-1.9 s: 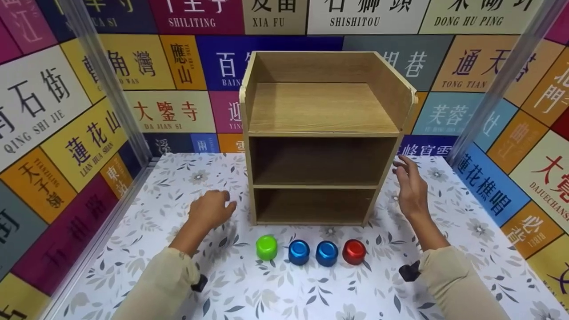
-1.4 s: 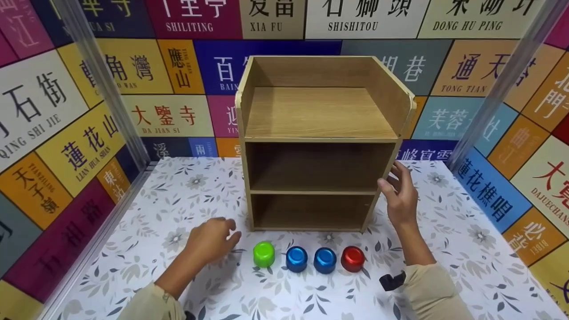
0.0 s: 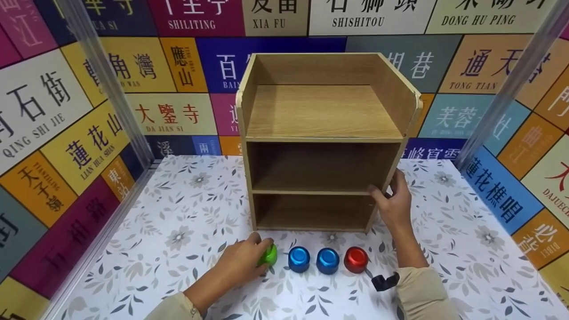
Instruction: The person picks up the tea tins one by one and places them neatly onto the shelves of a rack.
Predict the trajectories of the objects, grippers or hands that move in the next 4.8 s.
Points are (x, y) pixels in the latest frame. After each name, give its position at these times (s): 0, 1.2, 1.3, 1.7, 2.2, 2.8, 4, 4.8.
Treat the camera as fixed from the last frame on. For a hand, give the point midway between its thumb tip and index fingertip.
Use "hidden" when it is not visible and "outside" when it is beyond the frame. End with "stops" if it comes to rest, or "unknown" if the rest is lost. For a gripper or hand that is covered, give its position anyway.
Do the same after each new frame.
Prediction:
green tea tin: (268, 255) (271, 251) (271, 251) (272, 245) (274, 236) (277, 219) (273, 175) (267, 150)
left hand: (277, 250) (280, 246) (280, 247) (279, 242) (283, 231) (286, 213) (283, 170) (277, 142)

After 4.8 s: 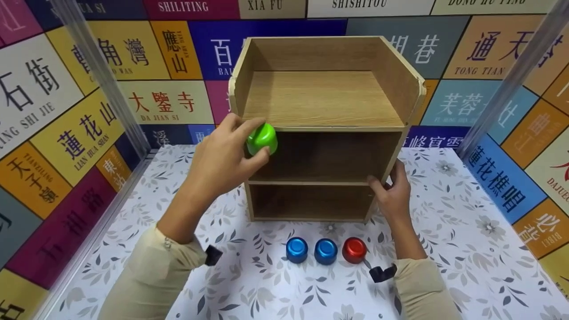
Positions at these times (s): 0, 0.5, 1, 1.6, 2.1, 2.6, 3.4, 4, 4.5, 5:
green tea tin: (262, 140) (260, 129) (261, 121) (263, 117) stops
left hand: (273, 131) (272, 121) (273, 113) (277, 108) (277, 105) (276, 104) (282, 130) (296, 172) (299, 196) (303, 210)

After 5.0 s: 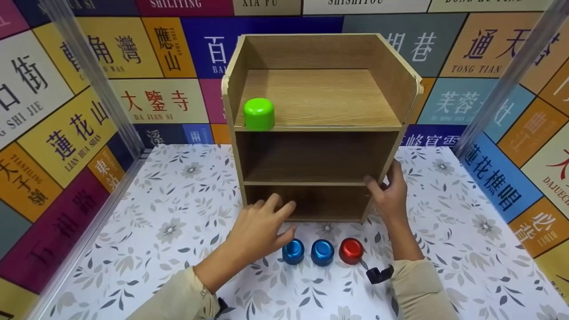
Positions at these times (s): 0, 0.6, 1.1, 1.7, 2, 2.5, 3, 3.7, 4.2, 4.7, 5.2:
blue tea tin: (293, 252) (293, 252) (293, 252) (294, 251) (293, 251) (293, 251) (293, 251) (295, 250) (295, 248) (294, 240) (292, 228)
left hand: (299, 211) (304, 222) (304, 234) (305, 241) (304, 244) (303, 247) (304, 247) (305, 246) (305, 243) (304, 236) (303, 222)

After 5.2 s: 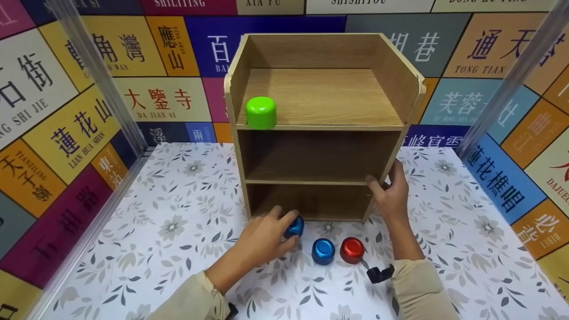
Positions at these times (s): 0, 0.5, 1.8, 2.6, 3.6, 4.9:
blue tea tin: (293, 226) (293, 217) (297, 198) (299, 182) (296, 157) (300, 132)
left hand: (304, 221) (305, 211) (309, 190) (310, 174) (309, 148) (314, 122)

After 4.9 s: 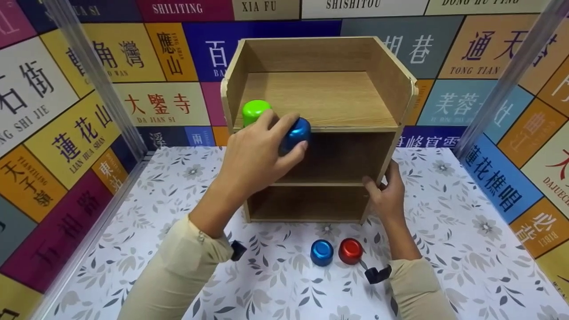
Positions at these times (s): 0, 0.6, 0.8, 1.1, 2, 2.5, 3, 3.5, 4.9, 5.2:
blue tea tin: (295, 134) (296, 126) (296, 124) (296, 121) (294, 119) stops
left hand: (308, 125) (308, 116) (307, 114) (307, 113) (306, 110) (306, 109) (308, 106) (306, 110) (326, 201) (330, 213)

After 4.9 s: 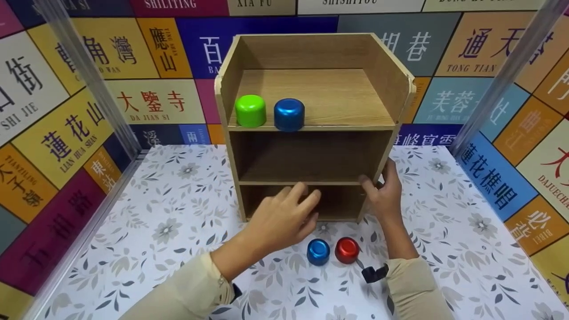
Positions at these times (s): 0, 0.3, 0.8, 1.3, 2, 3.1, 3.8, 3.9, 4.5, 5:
left hand: (322, 200) (326, 212) (330, 229) (331, 241) (330, 246) stops

